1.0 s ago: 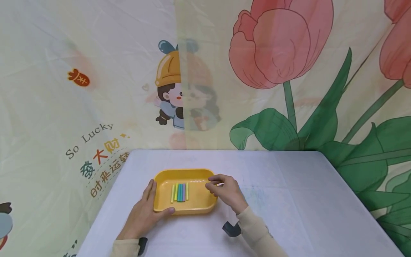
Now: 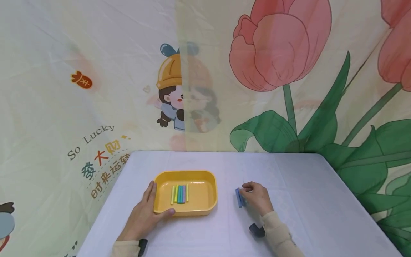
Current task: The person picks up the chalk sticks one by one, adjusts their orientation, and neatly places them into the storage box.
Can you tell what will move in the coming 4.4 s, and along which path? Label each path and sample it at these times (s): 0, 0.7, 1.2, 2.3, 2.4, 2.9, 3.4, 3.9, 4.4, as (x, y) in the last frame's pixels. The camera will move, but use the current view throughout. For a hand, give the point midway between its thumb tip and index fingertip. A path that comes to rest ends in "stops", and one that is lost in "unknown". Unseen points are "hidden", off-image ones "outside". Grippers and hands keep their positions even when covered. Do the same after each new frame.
blue chalk stick: (242, 197) (241, 197) (241, 196) (241, 196) (240, 196) (230, 193) (216, 189) (208, 183) (199, 182)
right hand: (241, 190) (241, 193) (240, 192) (240, 191) (239, 191) (229, 187) (215, 183) (206, 177) (198, 177)

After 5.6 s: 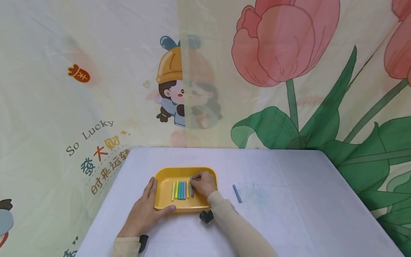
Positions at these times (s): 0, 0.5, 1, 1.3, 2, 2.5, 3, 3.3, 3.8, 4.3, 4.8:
right hand: (189, 182) (187, 185) (187, 185) (187, 185) (190, 181) (205, 177) (223, 178) (230, 182) (237, 188) (237, 195) (237, 195)

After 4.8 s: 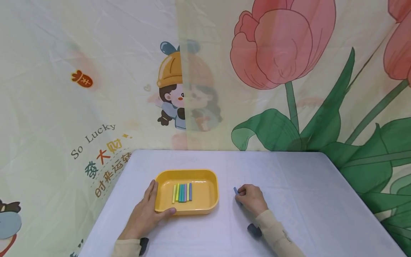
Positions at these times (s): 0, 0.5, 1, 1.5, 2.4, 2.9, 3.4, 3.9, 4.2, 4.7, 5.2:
blue chalk stick: (238, 196) (237, 195) (230, 193) (227, 187) (201, 177) (194, 177) (191, 185) (193, 190) (193, 191) stops
right hand: (237, 197) (237, 196) (229, 192) (225, 186) (199, 175) (193, 176) (189, 185) (191, 191) (190, 192) (187, 187) (203, 175)

